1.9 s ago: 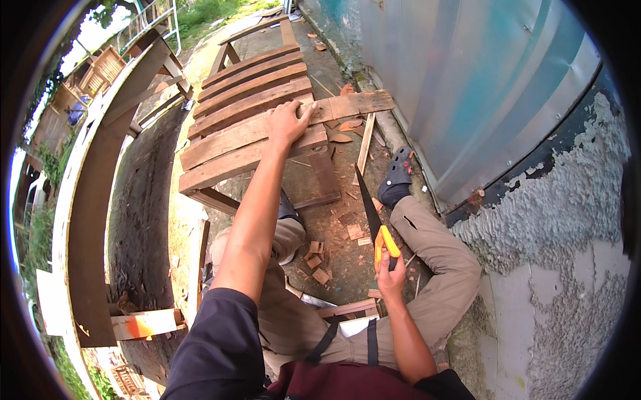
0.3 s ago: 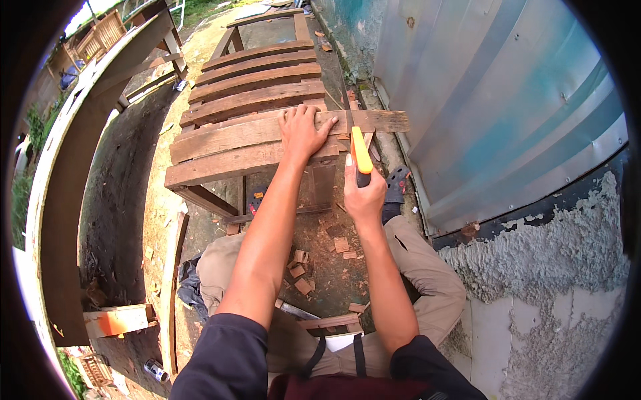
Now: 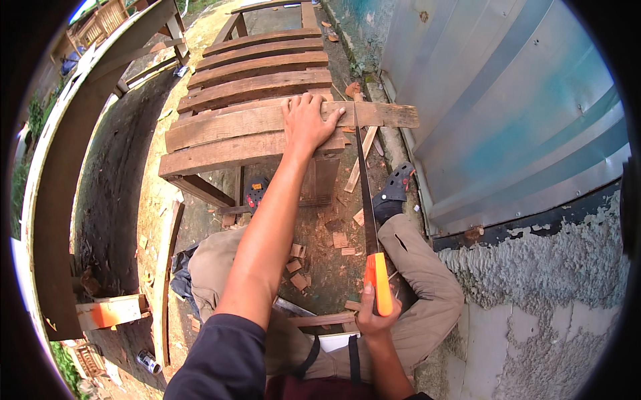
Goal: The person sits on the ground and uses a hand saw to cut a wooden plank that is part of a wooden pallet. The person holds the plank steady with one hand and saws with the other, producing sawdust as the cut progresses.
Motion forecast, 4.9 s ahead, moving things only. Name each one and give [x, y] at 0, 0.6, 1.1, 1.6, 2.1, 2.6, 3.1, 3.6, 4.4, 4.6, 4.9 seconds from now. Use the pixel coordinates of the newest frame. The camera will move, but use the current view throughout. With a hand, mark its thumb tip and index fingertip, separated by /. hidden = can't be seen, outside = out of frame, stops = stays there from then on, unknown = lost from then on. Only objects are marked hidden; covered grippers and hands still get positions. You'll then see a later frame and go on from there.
hand saw with yellow-orange handle: [372, 240] [365, 178] [377, 217] [360, 124] [366, 128] [364, 252] [363, 242] [373, 245] [375, 214] [364, 186] [358, 162]
left hand: [343, 113]/[321, 103] [344, 114]/[323, 103] [329, 98]/[308, 101] [328, 98]/[305, 101] [328, 98]/[307, 102] [324, 100]/[305, 105] stops
right hand: [363, 283]/[365, 285] [361, 218]/[361, 221] [370, 266]/[371, 278] [348, 162]/[351, 178] [358, 177]/[361, 190] [350, 296]/[353, 301] [351, 299]/[352, 299] [370, 293]/[374, 295] [369, 265]/[370, 267] [359, 226]/[359, 229] [352, 197]/[353, 202]

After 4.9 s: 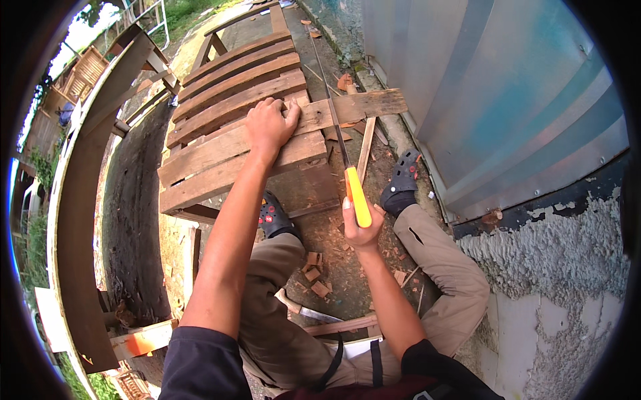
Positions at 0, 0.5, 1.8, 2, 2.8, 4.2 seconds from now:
hand saw with yellow-orange handle: [347, 163] [359, 217] [357, 212] [360, 218] [348, 148] [336, 113]
right hand: [346, 202]/[349, 206] [356, 253]/[356, 249] [355, 251]/[356, 246] [361, 265]/[362, 268] [349, 194]/[351, 205] [336, 158]/[341, 169]

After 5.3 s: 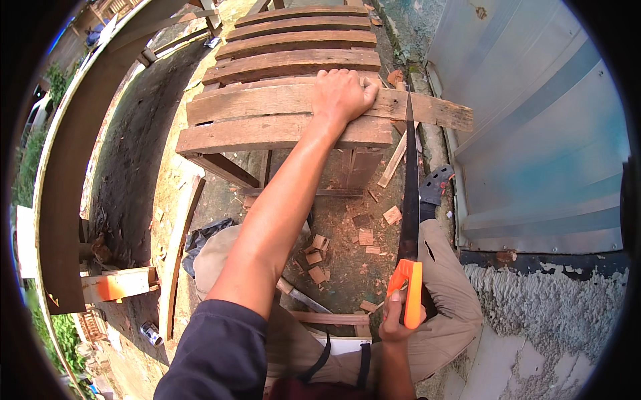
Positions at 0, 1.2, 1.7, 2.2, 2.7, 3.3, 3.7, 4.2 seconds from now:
hand saw with yellow-orange handle: [409, 240] [414, 212] [416, 211] [409, 135] [408, 198] [418, 192] [415, 161] [420, 92]
left hand: [372, 85]/[351, 86] [307, 103]/[270, 87] [363, 100]/[335, 78] [362, 101]/[333, 79] [374, 103]/[337, 76] [371, 109]/[336, 84] [371, 107]/[336, 82] [376, 106]/[341, 81]
right hand: [392, 294]/[388, 298] [402, 264]/[399, 274] [404, 253]/[402, 260] [400, 180]/[398, 189] [396, 239]/[396, 243] [406, 239]/[402, 247] [402, 206]/[400, 218] [410, 130]/[407, 145]

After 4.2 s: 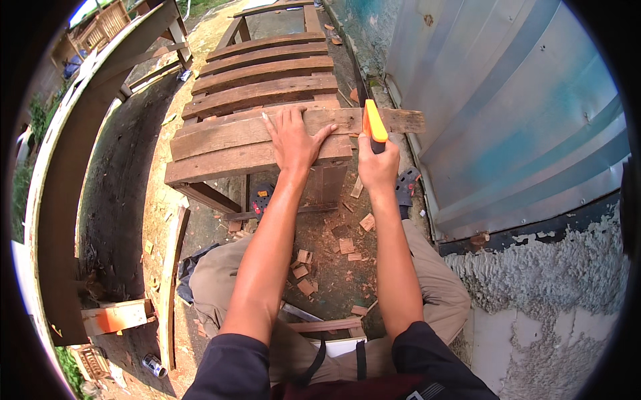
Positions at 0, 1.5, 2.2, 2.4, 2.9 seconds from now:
hand saw with yellow-orange handle: [368, 108] [367, 126] [374, 236] [363, 253] [373, 254]
right hand: [363, 143]/[363, 156] [366, 167]/[366, 178] [371, 271]/[372, 274] [361, 288]/[360, 293] [363, 278]/[361, 283]

